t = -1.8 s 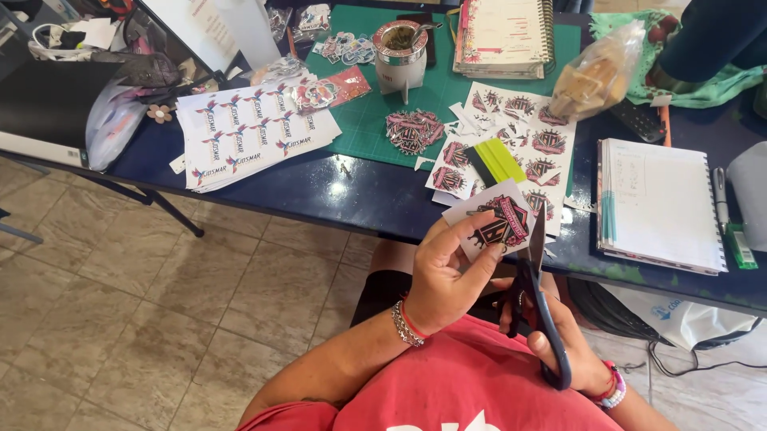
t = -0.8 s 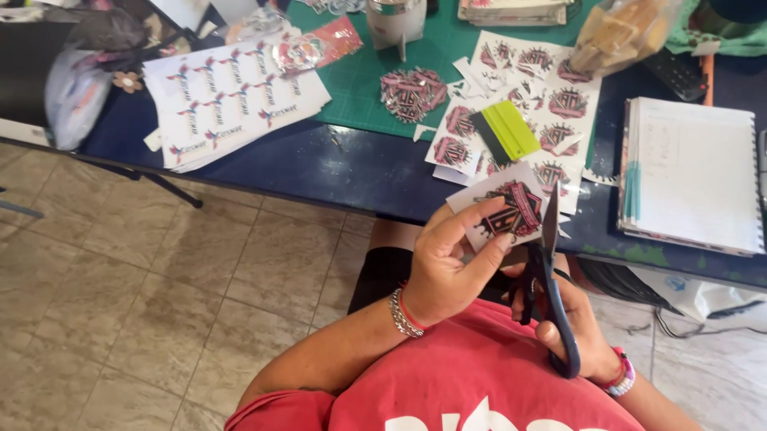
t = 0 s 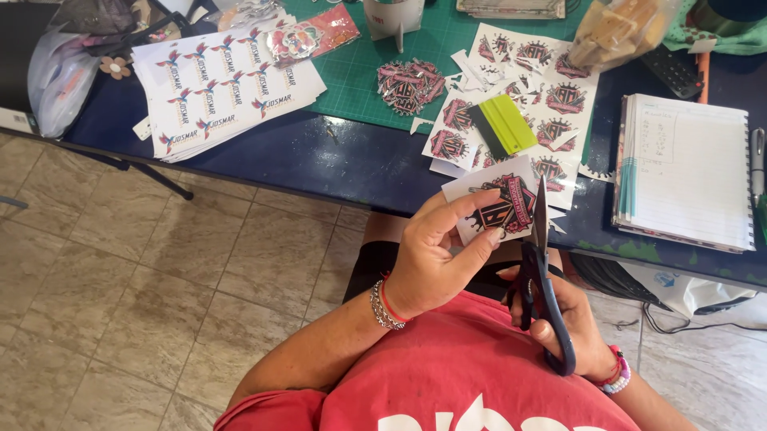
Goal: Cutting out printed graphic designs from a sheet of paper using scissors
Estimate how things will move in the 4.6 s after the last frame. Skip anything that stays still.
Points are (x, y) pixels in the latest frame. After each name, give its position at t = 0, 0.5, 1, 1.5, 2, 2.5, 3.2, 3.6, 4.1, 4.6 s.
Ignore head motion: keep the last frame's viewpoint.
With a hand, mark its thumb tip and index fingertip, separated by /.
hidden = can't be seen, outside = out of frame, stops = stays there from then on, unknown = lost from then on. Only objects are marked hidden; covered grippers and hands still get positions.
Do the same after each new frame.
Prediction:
paper piece with pink crown logo: (496, 202) (499, 210) (504, 213) (512, 210) (523, 206) (520, 190) (499, 188) (502, 198) stops
scissors with dark blue handles: (538, 263) (540, 267) (544, 269) (552, 263) (560, 258) (551, 240) (542, 250) (533, 255) stops
left hand: (495, 230)/(495, 195) (499, 239)/(503, 203) (498, 241)/(504, 203) (510, 239)/(514, 204) (523, 240)/(523, 202) (523, 216)/(518, 182) (503, 208)/(495, 193) (509, 218)/(501, 191) stops
right hand: (536, 324)/(503, 276) (544, 328)/(504, 276) (547, 329)/(502, 275) (555, 327)/(510, 273) (554, 319)/(520, 275) (539, 292)/(516, 256) (546, 311)/(498, 253) (535, 318)/(493, 257) stops

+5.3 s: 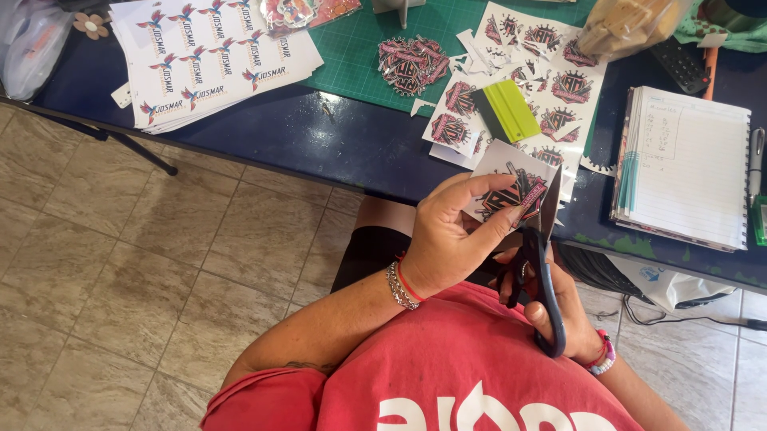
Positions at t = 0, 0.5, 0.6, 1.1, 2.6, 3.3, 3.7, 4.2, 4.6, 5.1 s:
paper piece with pink crown logo: (511, 188) (513, 190) (516, 190) (526, 194) (531, 200) (523, 200) (524, 202) (522, 200) (515, 205) (511, 208)
scissors with dark blue handles: (537, 249) (541, 247) (543, 247) (549, 248) (554, 247) (552, 248) (554, 250) (554, 253) (552, 262) (552, 267)
left hand: (513, 209)/(511, 181) (518, 212)/(515, 183) (524, 217)/(519, 185) (518, 214)/(525, 188) (524, 223)/(527, 192) (517, 221)/(523, 187) (515, 223)/(524, 189) (512, 221)/(526, 188) (504, 223)/(523, 197) (500, 226)/(523, 207)
right hand: (532, 307)/(500, 260) (538, 308)/(501, 254) (540, 308)/(506, 253) (545, 306)/(510, 257) (545, 307)/(523, 263) (544, 310)/(517, 266) (548, 316)/(511, 258) (551, 322)/(515, 265) (557, 334)/(517, 278) (574, 332)/(519, 282)

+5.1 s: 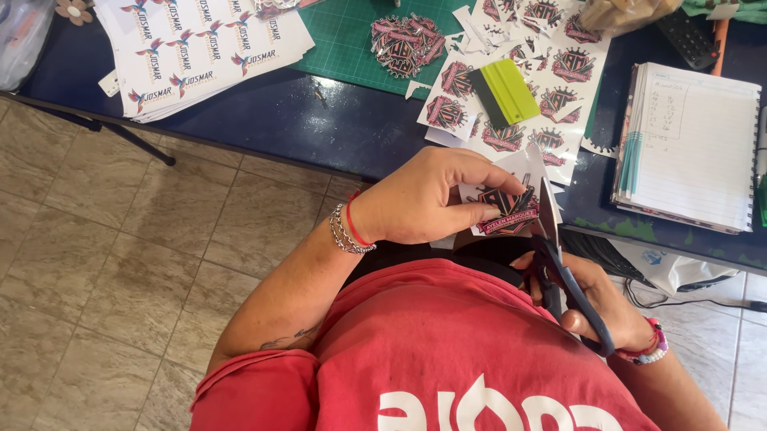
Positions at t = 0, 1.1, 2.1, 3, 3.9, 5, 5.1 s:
paper piece with pink crown logo: (508, 194) (516, 201) (545, 216) (559, 215) (556, 202) (550, 168) (552, 168)
scissors with dark blue handles: (551, 254) (554, 253) (575, 257) (580, 249) (577, 245) (566, 240) (565, 240)
left hand: (496, 212)/(520, 192) (514, 211)/(528, 199) (544, 227)/(551, 198) (562, 226)/(555, 202) (568, 232)/(557, 195) (541, 204)/(548, 165) (540, 203)/(547, 166)
right hand: (573, 320)/(517, 269) (572, 321)/(509, 262) (574, 314)/(528, 257) (562, 297)/(541, 243) (554, 295)/(532, 259) (568, 310)/(521, 249) (567, 310)/(521, 253)

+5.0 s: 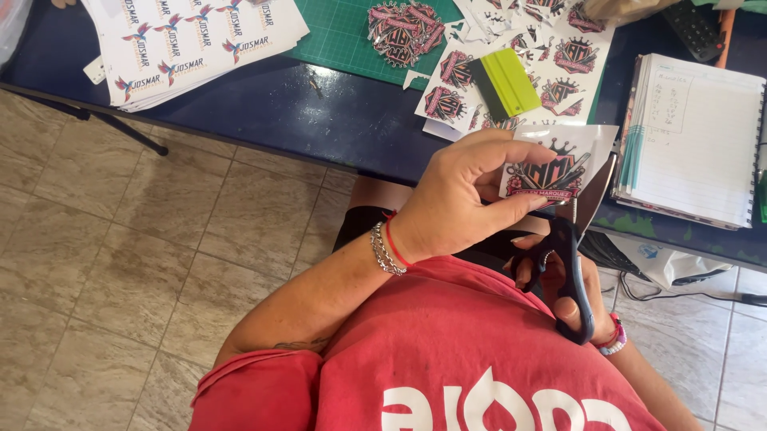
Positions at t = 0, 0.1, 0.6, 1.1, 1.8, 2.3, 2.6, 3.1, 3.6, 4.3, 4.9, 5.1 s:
paper piece with pink crown logo: (554, 164) (556, 164) (553, 164) (553, 171) (565, 167) (566, 165) (565, 160) (570, 164) (567, 165) (564, 166) (574, 177) (569, 176)
left hand: (543, 201)/(551, 161) (542, 200)/(551, 162) (541, 198)/(550, 161) (543, 205)/(550, 169) (558, 203)/(557, 167) (549, 194)/(558, 162) (552, 194)/(550, 160) (554, 198)/(559, 165) (547, 199)/(554, 170) (546, 198)/(558, 175) (563, 197)/(553, 114) (560, 196)/(550, 128)
right hand: (568, 309)/(520, 246) (568, 309)/(520, 249) (562, 308)/(520, 256) (562, 307)/(519, 249) (567, 300)/(528, 241) (564, 300)/(527, 246) (560, 303)/(520, 250) (567, 310)/(519, 249) (563, 313)/(517, 257) (562, 314)/(520, 264) (582, 314)/(519, 244) (576, 312)/(518, 245)

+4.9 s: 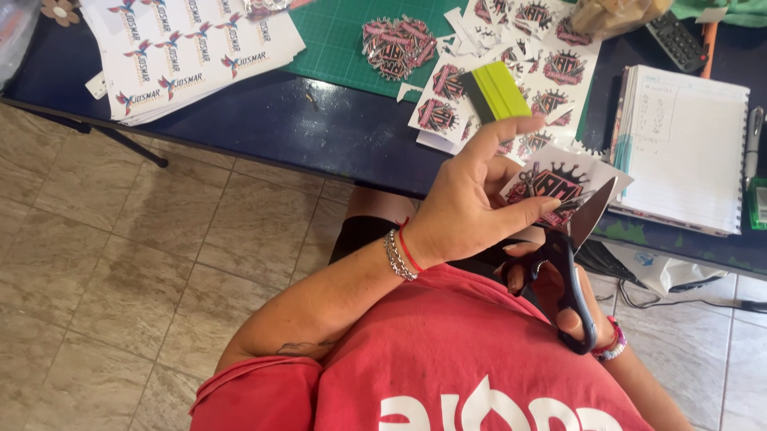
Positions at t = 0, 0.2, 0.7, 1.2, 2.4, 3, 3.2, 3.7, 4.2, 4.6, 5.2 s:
paper piece with pink crown logo: (561, 186) (557, 185) (555, 190) (558, 198) (558, 179) (554, 177) (550, 175) (552, 188) (558, 195) (557, 181) (560, 175)
scissors with dark blue handles: (562, 250) (558, 250) (564, 247) (579, 251) (568, 243) (551, 251) (548, 250) (558, 249) (570, 248) (563, 246) (554, 249)
left hand: (551, 205)/(539, 125) (549, 205)/(537, 139) (551, 208)/(543, 175) (571, 219)/(555, 198) (553, 202)/(529, 156) (542, 192)/(542, 139) (540, 194)/(541, 139) (542, 204)/(526, 166) (552, 214)/(535, 186) (547, 198)/(526, 153) (548, 184)/(554, 137)
right hand: (572, 321)/(511, 252) (567, 319)/(510, 253) (565, 314)/(516, 249) (563, 315)/(530, 242) (558, 313)/(524, 248) (548, 317)/(510, 266) (546, 318)/(508, 264) (557, 319)/(511, 254) (558, 313)/(518, 251) (558, 314)/(520, 255) (547, 316)/(512, 262)

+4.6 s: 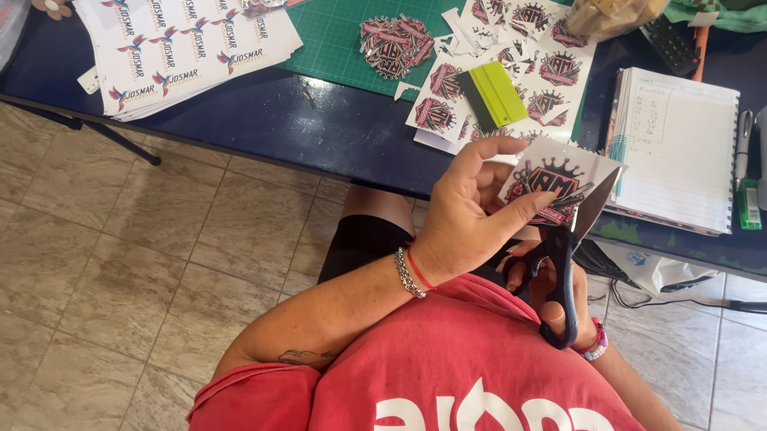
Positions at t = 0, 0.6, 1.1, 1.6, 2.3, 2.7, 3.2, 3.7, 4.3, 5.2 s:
paper piece with pink crown logo: (556, 181) (559, 175) (555, 183) (560, 190) (568, 202) (562, 198) (562, 186) (560, 189) (558, 181) (553, 188)
scissors with dark blue handles: (561, 245) (551, 249) (552, 248) (565, 248) (576, 249) (573, 248) (565, 244) stops
left hand: (546, 198)/(525, 153) (547, 184)/(554, 136) (546, 196)/(555, 151) (551, 203)/(543, 173) (569, 223)/(551, 206) (563, 212)/(544, 186) (550, 204)/(540, 186) (547, 218)/(542, 179) (543, 200)/(550, 152) (546, 214)/(547, 165)
right hand: (555, 313)/(517, 254) (545, 315)/(510, 262) (551, 319)/(506, 250) (559, 316)/(515, 248) (553, 310)/(535, 243) (552, 304)/(535, 241) (550, 305)/(525, 246) (556, 314)/(534, 240) (554, 318)/(517, 253) (555, 316)/(523, 247)

